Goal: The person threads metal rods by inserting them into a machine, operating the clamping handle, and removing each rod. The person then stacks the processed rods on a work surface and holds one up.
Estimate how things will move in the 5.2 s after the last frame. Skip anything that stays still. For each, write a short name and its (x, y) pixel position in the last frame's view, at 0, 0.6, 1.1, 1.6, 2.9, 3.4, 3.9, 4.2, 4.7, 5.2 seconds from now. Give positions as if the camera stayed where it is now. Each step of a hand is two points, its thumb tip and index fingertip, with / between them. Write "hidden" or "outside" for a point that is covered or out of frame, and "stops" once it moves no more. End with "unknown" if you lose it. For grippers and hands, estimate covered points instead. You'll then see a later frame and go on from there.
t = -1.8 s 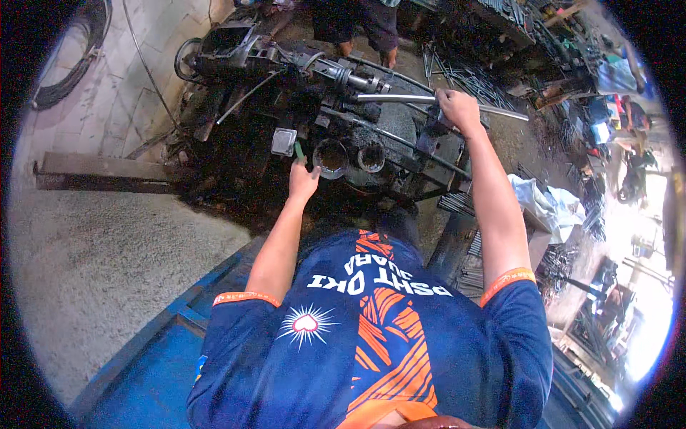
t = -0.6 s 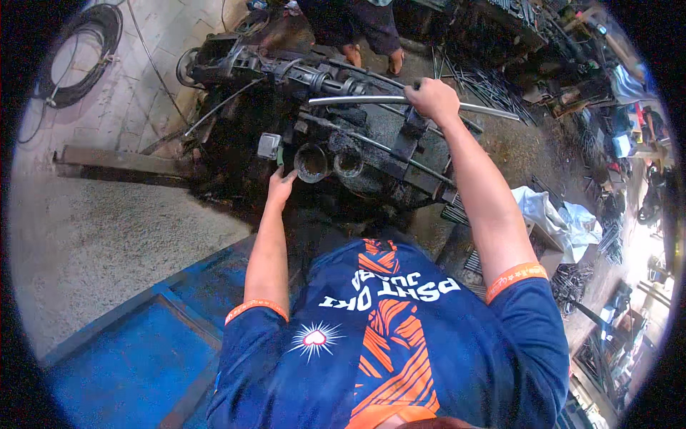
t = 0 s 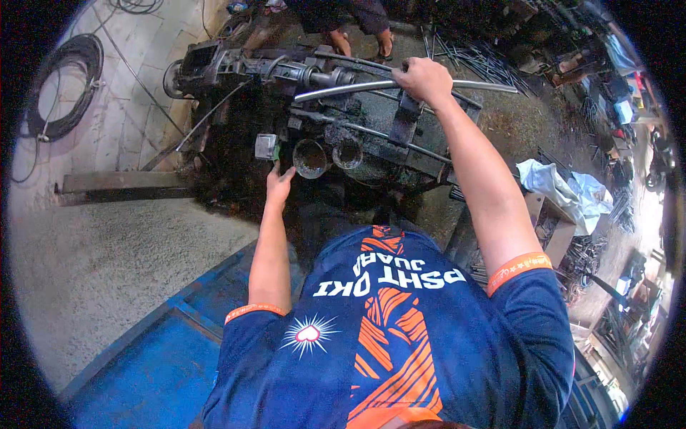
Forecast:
left hand: (294, 168)/(280, 162) (299, 165)/(284, 161) (298, 163)/(281, 159) (299, 164)/(282, 157) (299, 163)/(285, 160) (300, 164)/(285, 161) (299, 164)/(288, 160) (299, 166)/(290, 163) stops
right hand: (395, 72)/(410, 71) (391, 72)/(407, 70) (393, 70)/(406, 68) (391, 70)/(404, 69) (387, 70)/(401, 68) (386, 71)/(399, 67) (387, 69)/(401, 69) (386, 68)/(400, 69) stops

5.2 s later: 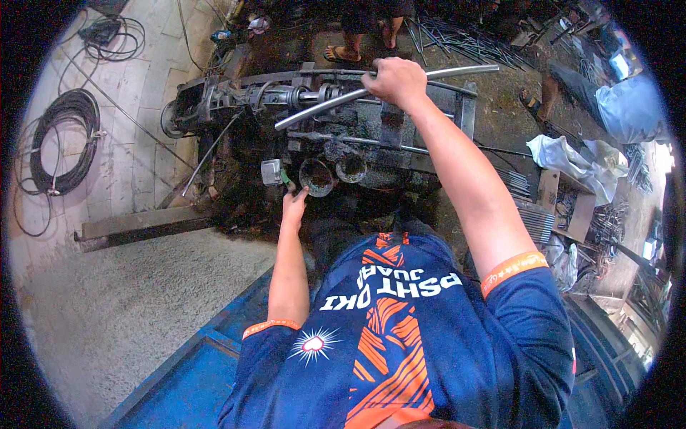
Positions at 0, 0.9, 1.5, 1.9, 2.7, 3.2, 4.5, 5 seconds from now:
long silver clamp handle bar: (389, 86) (388, 85) (372, 87) (349, 89) (321, 77) stops
long thin metal rod: (209, 153) (209, 153) (209, 153) (209, 153) (205, 136) (207, 129) (182, 84) (185, 84)
dark metal pulley wheel: (173, 119) (173, 119) (173, 119) (173, 119) (173, 119) (180, 117) (188, 116) (186, 119)
left hand: (306, 186)/(302, 185) (297, 185)/(283, 181) (294, 191)/(292, 194) (307, 189)/(306, 192) (193, 147)/(192, 139) (178, 92)/(177, 89) (186, 97)/(185, 93) (187, 106)/(184, 100)
right hand: (364, 76)/(381, 74) (361, 77)/(380, 74) (368, 75)/(385, 73) (346, 85)/(365, 87) (218, 123)/(217, 125) (217, 114)/(219, 118) (198, 89)/(201, 88) (198, 88)/(201, 89)

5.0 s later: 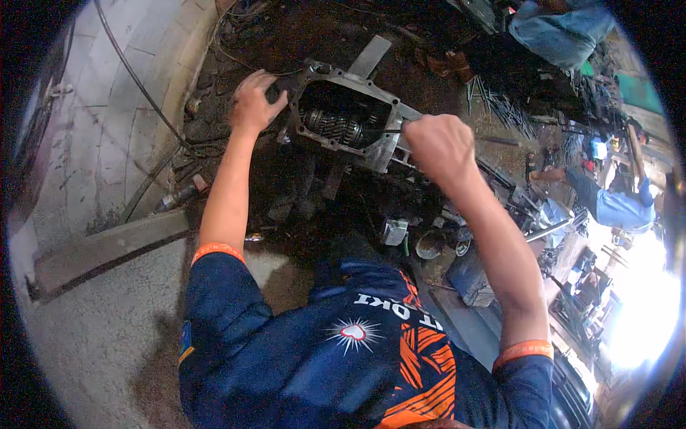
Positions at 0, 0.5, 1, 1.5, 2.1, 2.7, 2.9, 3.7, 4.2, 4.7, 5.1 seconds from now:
long silver clamp handle bar: (549, 230) (549, 230) (549, 230) (549, 230) (549, 230) (549, 230) (549, 230) (528, 224) stops
green switch lever: (406, 246) (406, 246) (406, 246) (406, 246) (406, 246) (406, 246) (406, 244) (404, 238) (404, 241) (398, 236) (394, 233)
long thin metal rod: (434, 133) (429, 155) (449, 133) (456, 148) (441, 249) (443, 248) (425, 256) (420, 253) stops
left hand: (282, 91)/(272, 76) (271, 77)/(265, 67) (279, 86)/(269, 70) (273, 93)/(269, 81) (432, 227)/(435, 217) (426, 208)/(430, 198) (419, 225)/(426, 209) (408, 247)/(406, 241) (426, 255)/(410, 244) (427, 253)/(401, 240) (418, 252)/(396, 240)
right hand: (423, 137)/(424, 140) (408, 151)/(408, 151) (426, 137)/(424, 136) (442, 149)/(437, 142) (433, 251)/(432, 238) (430, 223)/(422, 220) (421, 230)/(416, 220) (522, 199)/(522, 188) stops

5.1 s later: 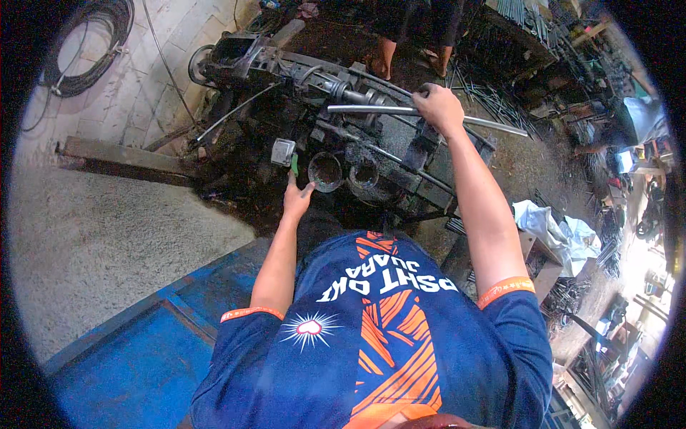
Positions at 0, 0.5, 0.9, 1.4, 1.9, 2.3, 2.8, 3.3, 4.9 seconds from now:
long silver clamp handle bar: (429, 113) (430, 113) (431, 115) (433, 115) (434, 116) (438, 118) (440, 118) (442, 119) (446, 123)
right hand: (414, 95)/(424, 89) (416, 95)/(426, 90) (417, 95)/(428, 92) (419, 96)/(429, 93) (425, 92)/(429, 86) (448, 90)/(452, 89) (453, 88)/(460, 87) (459, 92)/(464, 92) (460, 95)/(464, 94)

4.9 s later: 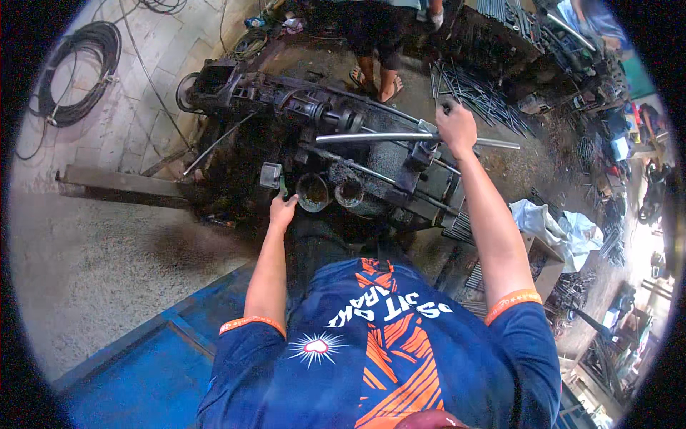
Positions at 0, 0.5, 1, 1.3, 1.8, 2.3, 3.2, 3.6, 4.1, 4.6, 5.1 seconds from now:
long silver clamp handle bar: (422, 137) (421, 141) (422, 143) (423, 144) (423, 144) (424, 143) (437, 145) (454, 159) (474, 164) (479, 165) (471, 162)
left hand: (297, 196)/(289, 193) (292, 191)/(290, 195) (294, 194)/(293, 199) (292, 193)/(291, 198) (290, 192)/(291, 196) (287, 195)/(287, 195) (289, 207)/(287, 207) (397, 162)/(378, 150) (387, 174)/(379, 172) (397, 205)/(384, 205) (431, 195)/(429, 201)
right hand: (438, 105)/(443, 103) (417, 125)/(429, 121) (423, 126)/(435, 125) (427, 132)/(436, 126) (423, 131)/(432, 125) (419, 158)/(425, 139) (444, 161)/(452, 150) (477, 175)/(478, 164) (486, 156)/(488, 155) (484, 149)/(484, 147) (459, 121)/(457, 117)

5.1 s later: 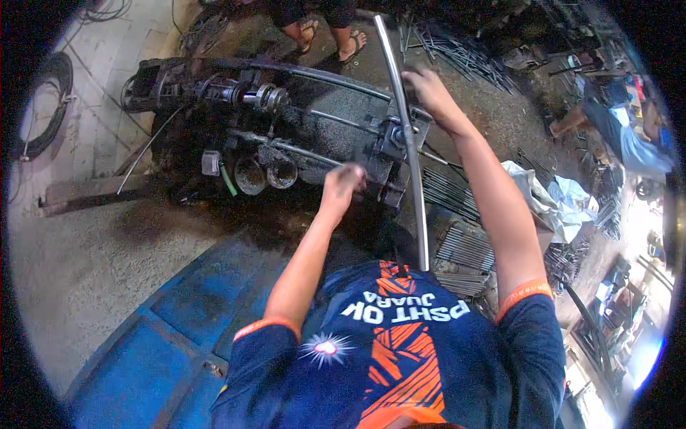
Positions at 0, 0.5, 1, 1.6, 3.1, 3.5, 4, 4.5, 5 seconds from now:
long silver clamp handle bar: (408, 131) (422, 142) (425, 144) (391, 129) stops
threaded steel rod: (373, 131) (375, 122) (363, 125) (246, 147) (217, 45) (296, 51) (463, 204) (431, 242) (436, 238)
left hand: (364, 173)/(366, 177) (370, 120)/(374, 123) (347, 123)/(352, 124) (214, 160)/(219, 157) (70, 177)/(99, 129) (166, 116)/(203, 90) (473, 245)/(471, 238) (449, 242)/(446, 231) (442, 247)/(439, 238)
right hand: (394, 80)/(396, 75) (431, 184)/(419, 172) (438, 142)/(465, 118) (352, 191)/(338, 174) (370, 142)/(197, 17) (542, 282)/(549, 179) (463, 242)/(475, 235) (445, 251)/(443, 253) (446, 248)/(448, 250)

